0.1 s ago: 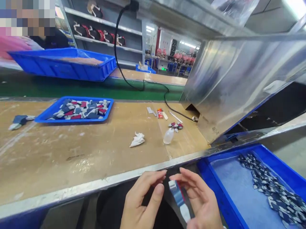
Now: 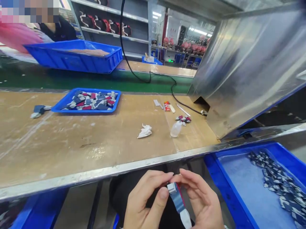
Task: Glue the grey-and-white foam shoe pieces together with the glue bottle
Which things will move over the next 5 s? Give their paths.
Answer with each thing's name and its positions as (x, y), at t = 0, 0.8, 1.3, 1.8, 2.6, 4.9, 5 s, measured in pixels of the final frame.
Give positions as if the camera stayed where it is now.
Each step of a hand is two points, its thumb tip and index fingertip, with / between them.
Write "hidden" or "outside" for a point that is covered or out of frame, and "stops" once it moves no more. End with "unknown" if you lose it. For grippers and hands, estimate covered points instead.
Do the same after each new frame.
translucent glue bottle with needle tip: (176, 129) (176, 129) (176, 129) (176, 130) hidden (167, 143) (167, 145)
grey, white and maroon shoe piece: (178, 202) (166, 222) (154, 193) (140, 162) (142, 156) (140, 159) (141, 160)
left hand: (167, 188)/(171, 177) (150, 214)/(157, 207) (144, 184)/(152, 179) (145, 162)/(144, 157) (135, 161)/(139, 158) (134, 168)/(140, 164) (133, 165)/(138, 165)
right hand: outside/(182, 173) outside/(159, 206) (159, 203)/(155, 182) (172, 135)/(182, 122) unknown

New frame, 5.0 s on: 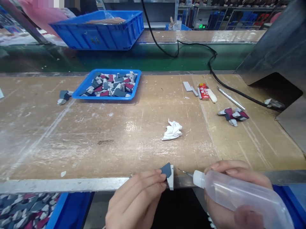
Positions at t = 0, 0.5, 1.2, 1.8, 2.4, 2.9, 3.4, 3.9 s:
translucent glue bottle with needle tip: hidden hidden hidden hidden hidden (279, 179) (266, 173) (231, 151)
grey, white and maroon shoe piece: (167, 174) (173, 180) (170, 170) (171, 171) (169, 171) (169, 172) (171, 189) hidden
left hand: (158, 184)/(165, 188) (165, 188)/(170, 184) (163, 174)/(166, 186) (163, 172)/(166, 184) (162, 172)/(164, 186) (162, 174)/(163, 186) (170, 197)/(171, 185) unknown
right hand: (248, 205)/(231, 177) (246, 215)/(236, 184) (237, 199)/(235, 181) (204, 190)/(214, 173) (203, 195)/(214, 184) (235, 163)/(238, 148) (245, 163)/(238, 148) (216, 151)/(230, 132)

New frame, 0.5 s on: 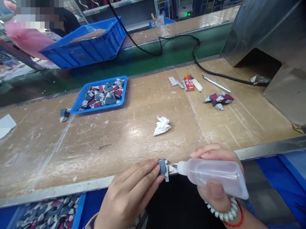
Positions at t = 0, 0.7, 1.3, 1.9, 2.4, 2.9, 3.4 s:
translucent glue bottle with needle tip: (213, 175) (210, 170) (197, 166) (193, 178) (220, 140) (216, 137) (204, 128)
grey, white and maroon shoe piece: (164, 169) (162, 161) (162, 162) (160, 162) (160, 163) (161, 176) outside
left hand: (157, 177)/(161, 172) (156, 166)/(158, 175) (155, 164)/(158, 173) (154, 164)/(156, 175) (153, 166)/(155, 175) (161, 183)/(161, 173) unknown
right hand: (207, 183)/(205, 162) (198, 172)/(199, 158) (180, 171)/(188, 155) (172, 174)/(180, 164) (207, 144)/(215, 131) (217, 143)/(217, 131) (200, 137)/(213, 117)

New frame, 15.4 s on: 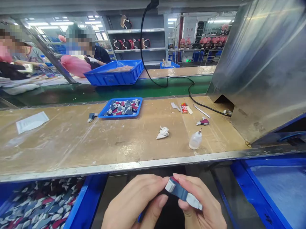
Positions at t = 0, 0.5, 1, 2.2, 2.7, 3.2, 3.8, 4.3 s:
translucent glue bottle with needle tip: (196, 140) (196, 140) (196, 140) (197, 141) (194, 130) (176, 134) (177, 137) (184, 135)
grey, white and maroon shoe piece: (182, 193) (175, 203) (175, 187) (160, 146) (161, 150) (162, 149) (161, 149) (162, 153)
right hand: (180, 203)/(177, 184) (171, 210)/(167, 192) (173, 195)/(172, 177) (194, 151)/(197, 139) (201, 135)/(198, 136) (180, 143)/(179, 140) (179, 146)/(180, 141) (190, 140)/(189, 140)

